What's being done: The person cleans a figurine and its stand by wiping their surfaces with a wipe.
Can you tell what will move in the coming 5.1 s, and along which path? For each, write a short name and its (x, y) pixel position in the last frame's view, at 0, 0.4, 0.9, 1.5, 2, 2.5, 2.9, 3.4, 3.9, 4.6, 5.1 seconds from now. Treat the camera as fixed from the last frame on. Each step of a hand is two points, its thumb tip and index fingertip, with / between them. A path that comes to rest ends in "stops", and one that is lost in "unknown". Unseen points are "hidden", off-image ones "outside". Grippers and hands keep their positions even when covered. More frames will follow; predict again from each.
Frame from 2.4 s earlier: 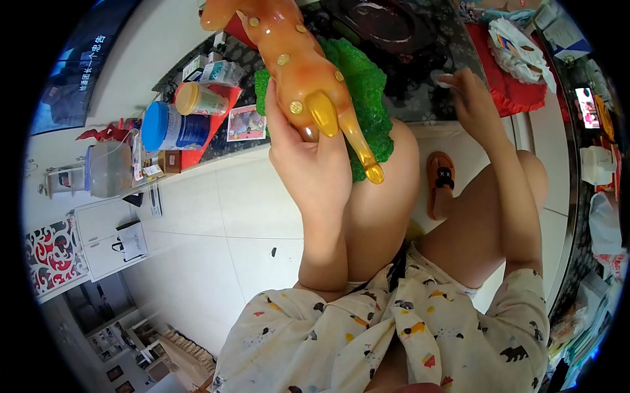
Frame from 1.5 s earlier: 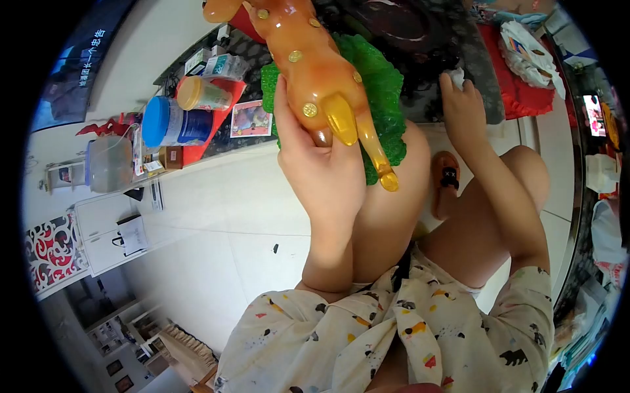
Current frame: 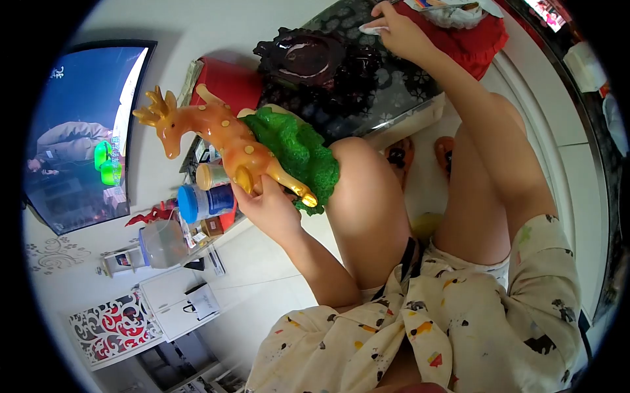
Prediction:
white wipe: (371, 28) (357, 46) (365, 38) (374, 29) (372, 42) (375, 50) (365, 75) (360, 76) (378, 73) (366, 75) (363, 79)
right hand: (381, 30)/(376, 16) (370, 50)/(359, 35) (386, 47)/(378, 29) (387, 26)/(386, 21) (376, 42)/(377, 36) (384, 55)/(380, 46) (381, 77)/(369, 67) (372, 88)/(365, 72) (388, 77)/(382, 64) (382, 90)/(366, 74) (376, 90)/(372, 77)

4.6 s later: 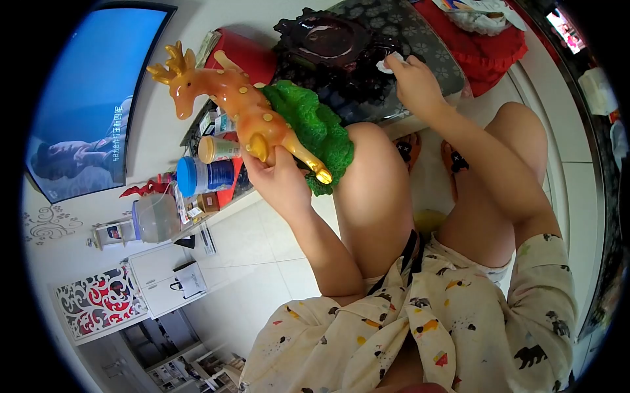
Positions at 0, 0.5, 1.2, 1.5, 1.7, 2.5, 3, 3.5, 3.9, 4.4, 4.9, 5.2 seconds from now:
white wipe: (388, 64) (384, 67) (396, 76) (387, 78) (389, 74) (383, 59) (386, 58) (396, 66) (386, 59) stops
right hand: (401, 80)/(388, 63) (396, 80)/(394, 66) (397, 78)/(390, 73) (398, 89)/(395, 77) (399, 83)/(397, 71) (397, 82)/(381, 64) (396, 83)/(386, 66) (407, 83)/(402, 67) (405, 70)/(392, 63) (398, 74)/(384, 65) (395, 82)/(382, 62) (394, 82)/(385, 67)

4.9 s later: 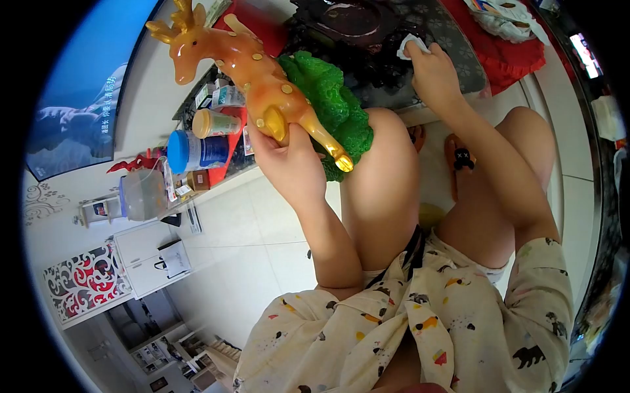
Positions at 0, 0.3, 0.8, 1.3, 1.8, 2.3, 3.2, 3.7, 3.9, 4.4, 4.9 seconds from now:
orange deer figurine on green cabbage: (282, 91) (283, 91) (284, 91) (282, 91) (282, 101) (270, 112) (272, 112) (277, 110) (281, 109) (276, 111) (276, 113)
left hand: (293, 126)/(266, 99) (293, 125)/(266, 98) (295, 123)/(266, 98) (297, 122)/(265, 96) (299, 110)/(253, 102) (294, 107)/(250, 95) (290, 105)/(250, 94) (296, 104)/(255, 93) (301, 106)/(259, 96) (296, 112)/(255, 97) (292, 109)/(251, 99)
right hand: (418, 71)/(408, 49) (416, 71)/(411, 55) (423, 62)/(413, 50) (413, 59)/(407, 47) (407, 54)/(402, 46) (413, 47)/(416, 41) (408, 56)/(405, 48) stops

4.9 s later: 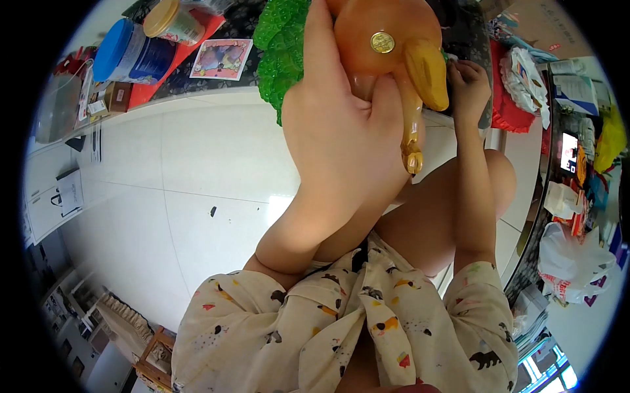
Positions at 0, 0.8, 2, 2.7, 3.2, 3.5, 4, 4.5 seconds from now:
orange deer figurine on green cabbage: (366, 44) (365, 46) (384, 37) (387, 32) (372, 31) (366, 25) stops
white wipe: (452, 58) (450, 66) (454, 60) (469, 65) (503, 56) (483, 31) (464, 35) (475, 48)
left hand: (397, 59)/outside (401, 51)/outside (396, 63)/(339, 2) (398, 68)/(344, 4) (362, 73)/(340, 19) (354, 69)/(341, 36) (357, 64)/(346, 29) (357, 65)/(338, 17)
right hand: (450, 64)/(455, 63) (449, 73)/(451, 68) (447, 62)/(456, 64) (468, 65)/(474, 64) (517, 48)/(506, 41) (491, 29)/(487, 28) (468, 29)/(463, 28) (479, 55)/(475, 49)

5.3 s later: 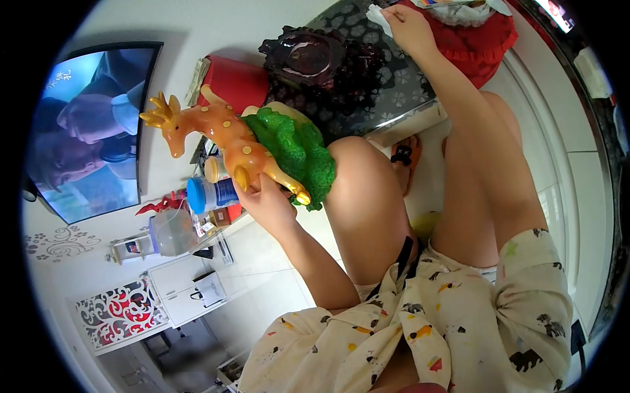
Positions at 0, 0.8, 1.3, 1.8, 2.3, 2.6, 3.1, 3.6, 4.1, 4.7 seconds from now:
white wipe: (379, 19) (361, 44) (384, 20) (359, 34) (374, 47) (378, 49) (365, 47) (385, 28) (367, 46) (365, 42)
right hand: (385, 12)/(386, 16) (363, 43)/(364, 39) (386, 14)/(389, 16) (357, 32)/(358, 32) (359, 42)/(367, 42) (351, 39)/(369, 38) (353, 36)/(362, 32) (376, 20)/(378, 16) (357, 43)/(365, 42) (355, 31)/(366, 32)

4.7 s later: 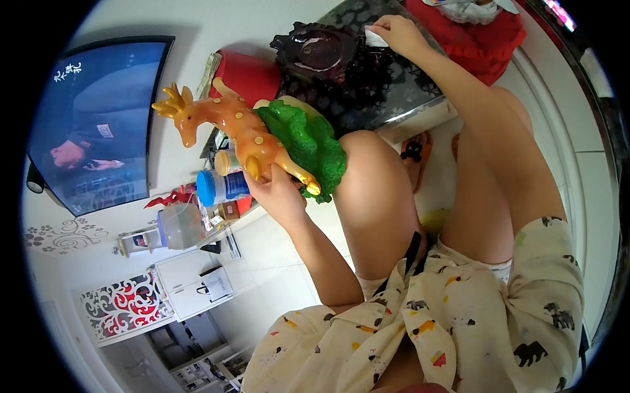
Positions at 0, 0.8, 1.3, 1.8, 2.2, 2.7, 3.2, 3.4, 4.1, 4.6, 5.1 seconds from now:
white wipe: (375, 38) (393, 47) (379, 16) (365, 28) (369, 39) (370, 52) (356, 41) (354, 45) (371, 64) (389, 42) (363, 43)
dark carved stand: (329, 60) (329, 60) (329, 60) (329, 60) (331, 65) (331, 71) stops
right hand: (365, 27)/(376, 28) (386, 40)/(391, 43) (375, 10)/(378, 9) (369, 28)/(371, 30) (374, 40)/(377, 43) (376, 54)/(379, 55) (362, 42)/(366, 44) (359, 47)/(361, 51) (378, 64)/(381, 63) (391, 37)/(395, 38) (371, 42)/(370, 40)

